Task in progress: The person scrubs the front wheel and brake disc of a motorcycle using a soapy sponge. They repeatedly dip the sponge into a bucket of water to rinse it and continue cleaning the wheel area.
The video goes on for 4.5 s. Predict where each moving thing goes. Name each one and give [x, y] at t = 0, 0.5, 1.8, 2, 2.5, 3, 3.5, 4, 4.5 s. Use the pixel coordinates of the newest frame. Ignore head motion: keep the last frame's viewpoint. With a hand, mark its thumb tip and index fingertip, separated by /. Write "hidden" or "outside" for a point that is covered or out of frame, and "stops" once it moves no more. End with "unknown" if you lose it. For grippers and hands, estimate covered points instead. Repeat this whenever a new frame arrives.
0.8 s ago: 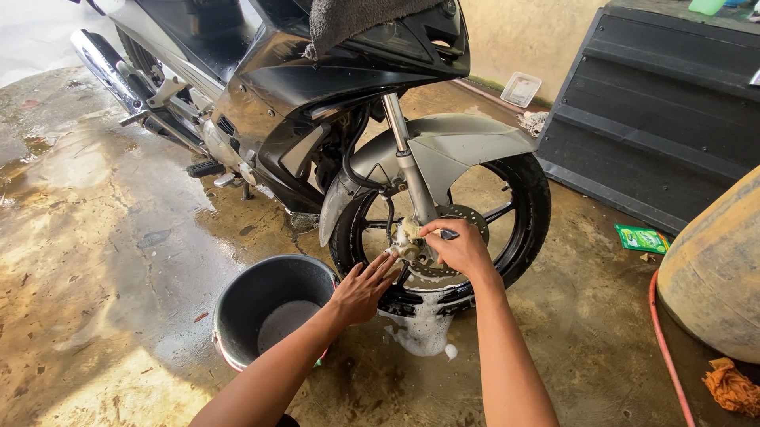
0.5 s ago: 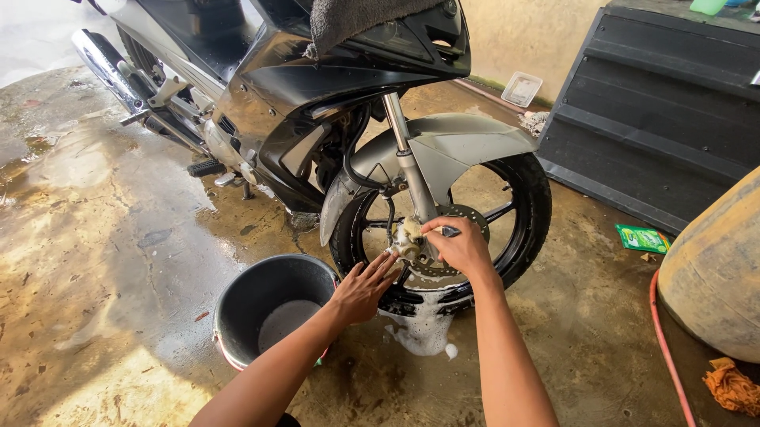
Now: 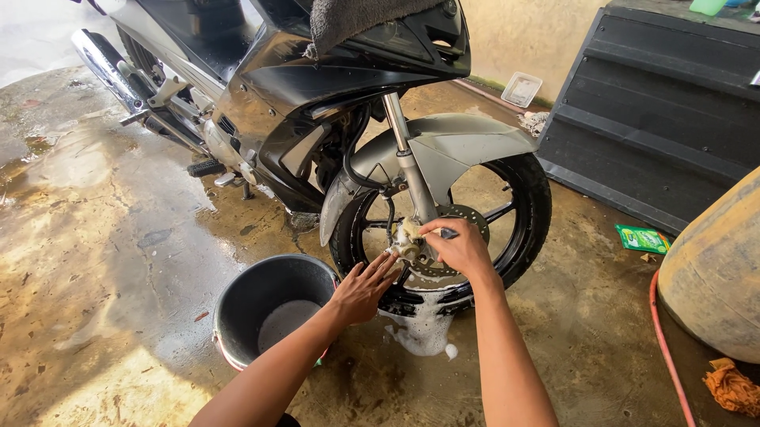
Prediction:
right hand: [428, 241]/[419, 234] [426, 243]/[417, 237] [430, 238]/[423, 229] [434, 235]/[429, 226] [436, 233]/[431, 225] [439, 231]/[430, 222] [438, 237]/[430, 232] [435, 246]/[426, 240] [433, 245]/[424, 241]

